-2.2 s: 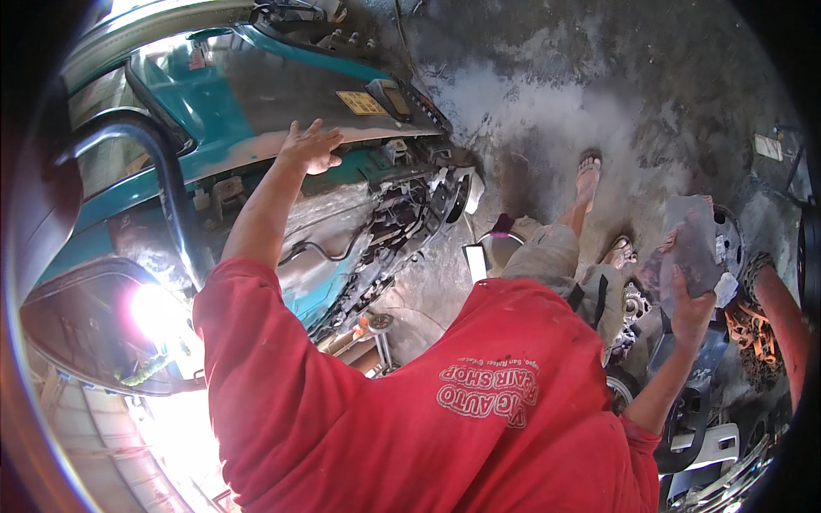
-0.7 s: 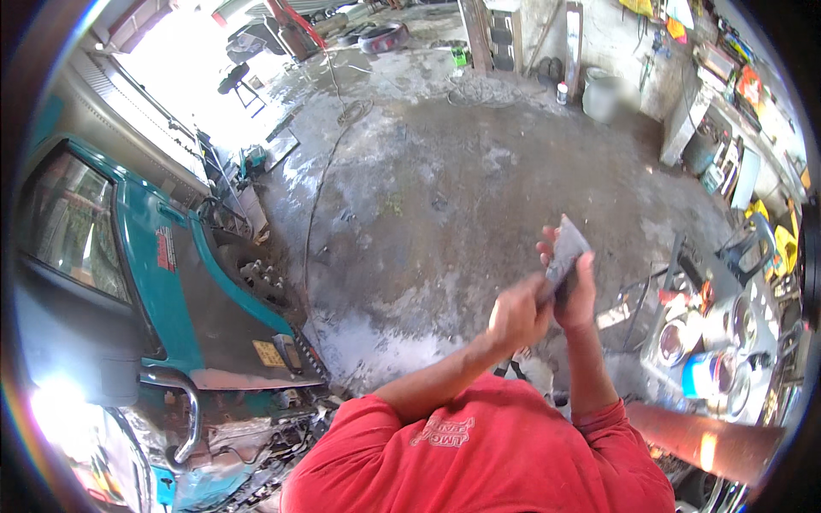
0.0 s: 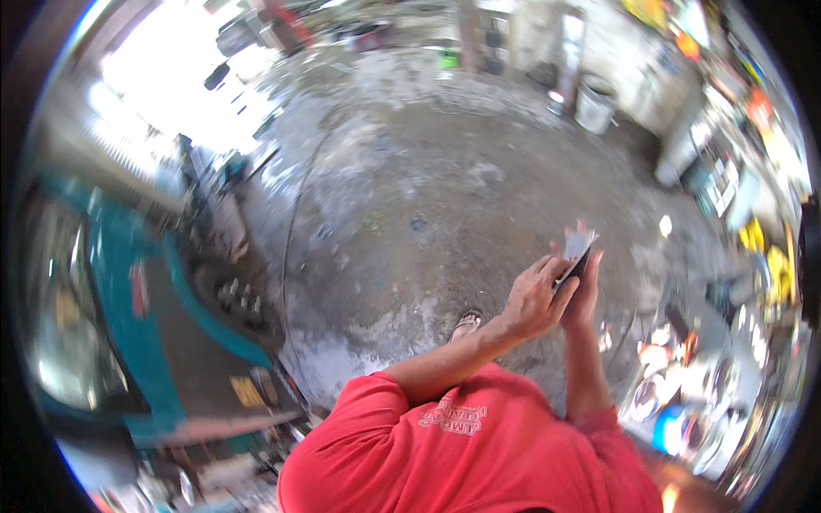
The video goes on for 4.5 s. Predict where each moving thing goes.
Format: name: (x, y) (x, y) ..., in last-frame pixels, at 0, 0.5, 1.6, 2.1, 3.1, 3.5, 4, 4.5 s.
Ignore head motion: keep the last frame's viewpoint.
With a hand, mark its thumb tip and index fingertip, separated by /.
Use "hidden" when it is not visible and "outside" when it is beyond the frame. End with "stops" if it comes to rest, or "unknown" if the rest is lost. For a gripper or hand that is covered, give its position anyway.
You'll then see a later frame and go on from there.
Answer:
metal putty spreader: (570, 269) (589, 199) (648, 362) (584, 340) (561, 274) (533, 206) stops
metal putty spreader: (580, 248) (586, 217) (641, 376) (517, 269) (529, 185) (496, 162) stops
left hand: (573, 282)/(570, 267) (591, 220)/(586, 212) (635, 365)/(640, 367) (592, 344)/(587, 356) (557, 295)/(544, 267) (520, 217)/(514, 226) (529, 188)/(518, 197) (529, 179)/(522, 182)
right hand: (606, 252)/(578, 228) (584, 219)/(596, 211) (650, 369)/(643, 395) (508, 268)/(515, 274) (518, 181)/(526, 195) (485, 151)/(488, 166) (490, 160)/(486, 173) (494, 160)/(494, 172)

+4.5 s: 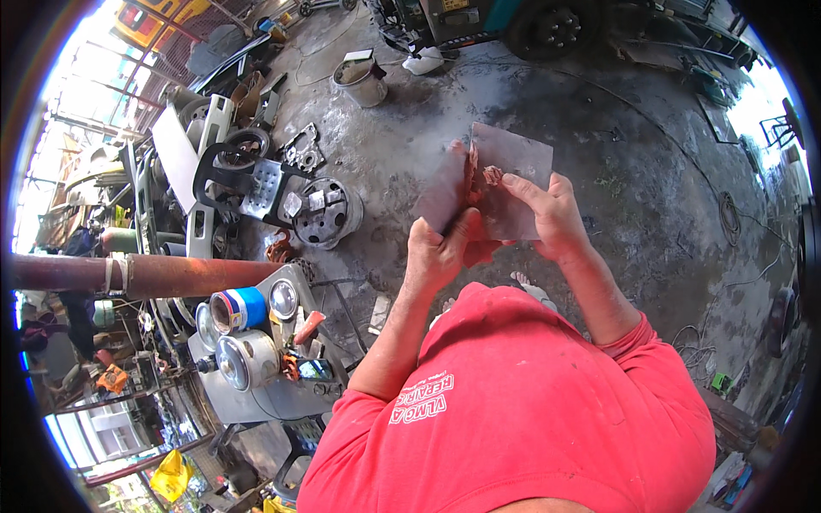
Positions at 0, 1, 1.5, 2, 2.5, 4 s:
metal putty spreader: (444, 192) (425, 211) (443, 198) (491, 284) (420, 192) (444, 241)
metal putty spreader: (511, 183) (533, 214) (509, 210) (488, 222) (465, 254) (511, 271)
left hand: (473, 217)/(479, 212) (404, 210)/(419, 204) (464, 212)/(458, 198) (485, 260)/(485, 258) (383, 214)/(418, 184) (426, 252)/(435, 236)
right hand: (509, 176)/(497, 171) (548, 201)/(534, 216) (510, 206)/(502, 202) (492, 223)/(480, 215) (472, 256)/(461, 256) (509, 245)/(501, 249)

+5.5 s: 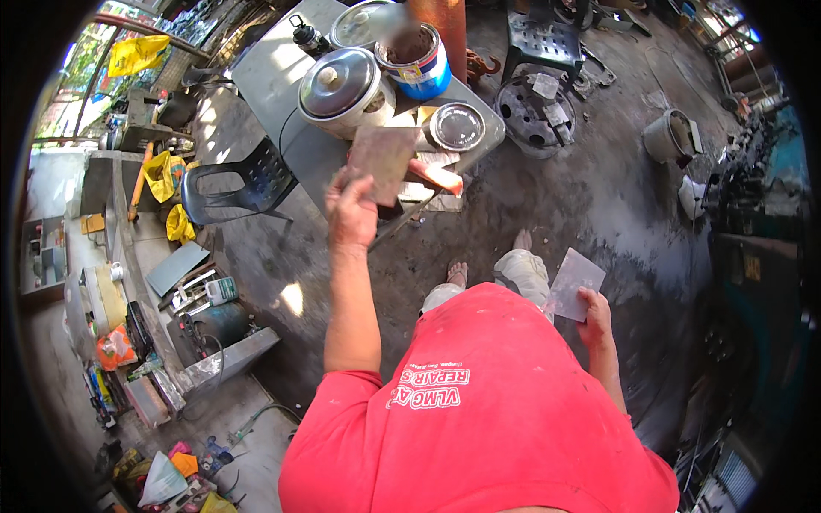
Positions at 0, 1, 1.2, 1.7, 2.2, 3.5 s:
metal putty spreader: (380, 163) hidden hidden hidden (402, 46) (578, 68)
metal putty spreader: (573, 285) hidden hidden hidden (561, 123) (587, 62)
left hand: (367, 179)/(359, 158) (408, 76)/(406, 77) (402, 75)/(400, 76) (403, 69)/(403, 69) (394, 42)/(395, 37) (548, 100)/(583, 87)
right hand: (582, 291)/(578, 288) (435, 62)/(445, 70) (416, 62)/(431, 65) (424, 65)/(437, 72) (564, 123)/(561, 125) (596, 75)/(565, 61)

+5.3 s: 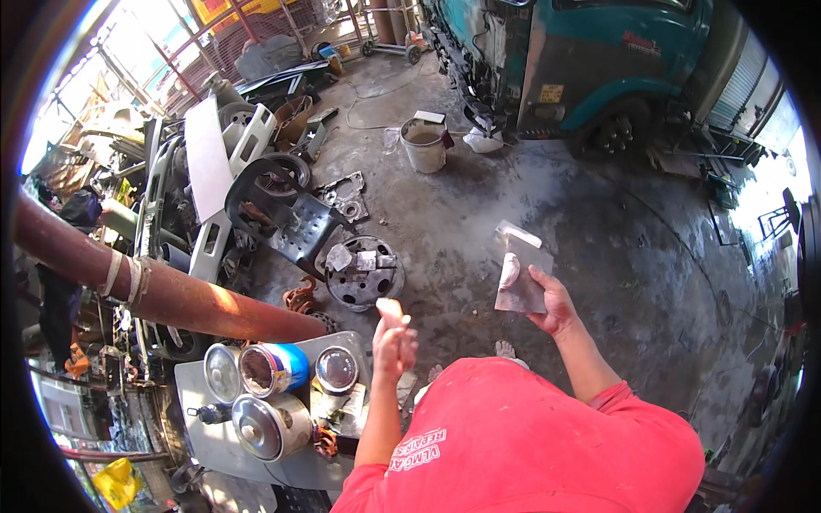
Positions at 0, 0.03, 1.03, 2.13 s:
metal putty spreader: (518, 240) (518, 238) (517, 215) (514, 226)
metal putty spreader: (523, 278) (524, 278) (533, 255) (527, 263)
red hardener tube: (390, 312) (399, 308) (451, 294) (479, 308)
left hand: (394, 334)/(396, 320) (402, 327)/(404, 309) (434, 277)/(446, 263) (458, 277)/(469, 278)
right hand: (534, 268)/(520, 264) (533, 266)/(519, 262) (545, 242)/(530, 240) (536, 250)/(522, 248)

